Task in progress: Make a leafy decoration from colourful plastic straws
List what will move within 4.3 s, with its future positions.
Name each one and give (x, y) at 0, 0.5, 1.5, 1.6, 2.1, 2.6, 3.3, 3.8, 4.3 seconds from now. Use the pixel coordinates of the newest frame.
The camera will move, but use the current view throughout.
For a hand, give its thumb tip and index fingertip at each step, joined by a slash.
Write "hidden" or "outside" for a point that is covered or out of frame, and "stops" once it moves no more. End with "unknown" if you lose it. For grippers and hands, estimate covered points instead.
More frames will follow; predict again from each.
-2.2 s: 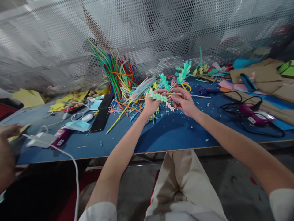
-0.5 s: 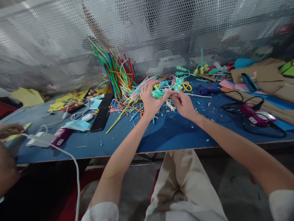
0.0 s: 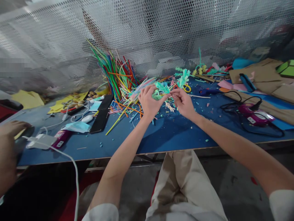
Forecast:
green leafy straw sprig with pink stem: (171, 90) (176, 89) (175, 92) (174, 92) (172, 96) (172, 96) (170, 99) (174, 106) (171, 98)
left hand: (171, 94)/(160, 91) (160, 87)/(160, 85) (176, 98)/(164, 104) (176, 98)/(164, 104) (174, 99)/(169, 102) (173, 97)/(171, 99) (170, 98)/(170, 103) (174, 107)/(172, 111) (173, 98)/(170, 102)
right hand: (173, 95)/(170, 93) (173, 91)/(173, 94) (173, 92)/(176, 94) (173, 92)/(176, 95) (171, 96)/(175, 97) (172, 95)/(177, 99) (172, 99)/(170, 96) (173, 109)/(172, 106) (172, 99)/(174, 100)

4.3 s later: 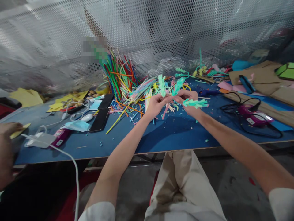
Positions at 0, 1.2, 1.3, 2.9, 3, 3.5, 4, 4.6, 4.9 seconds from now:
green leafy straw sprig with pink stem: (171, 98) (175, 97) (175, 97) (172, 94) (171, 93) (168, 89) (177, 89) (178, 87) (179, 86)
left hand: (174, 98)/(171, 102) (175, 98)/(174, 102) (175, 99)/(174, 102) (174, 95)/(170, 98) (171, 93)/(168, 95) (170, 92)/(166, 92) unknown

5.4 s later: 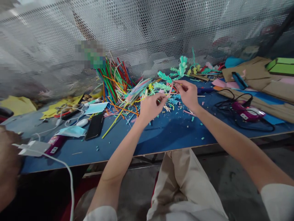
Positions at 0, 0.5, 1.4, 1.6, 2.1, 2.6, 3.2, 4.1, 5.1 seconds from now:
green leafy straw sprig with pink stem: (173, 85) (168, 95) (166, 102) stops
left hand: (167, 99)/(167, 100) (156, 92)/(152, 87) (163, 101)/(162, 102) (160, 101)/(160, 102) (162, 104)/(163, 105) (161, 106)/(163, 105) (163, 106)/(164, 105) (163, 106)/(164, 105) (166, 107)/(163, 106)
right hand: (176, 83)/(172, 83) (167, 93)/(169, 87) (167, 102)/(164, 93) (168, 104)/(162, 93) (165, 103)/(163, 102) (166, 102)/(166, 103) stops

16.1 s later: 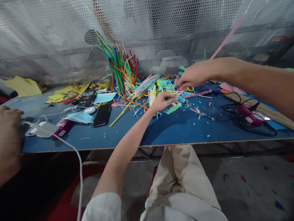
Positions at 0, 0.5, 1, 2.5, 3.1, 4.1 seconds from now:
green leafy straw sprig with pink stem: (181, 94) (183, 107) (180, 105) (172, 83) (179, 88) (202, 69)
left hand: (179, 100)/(177, 104) (184, 111)/(181, 114) (180, 109)/(177, 112) (159, 85)/(159, 87) (174, 92)/(173, 93) (178, 96)/(175, 89)

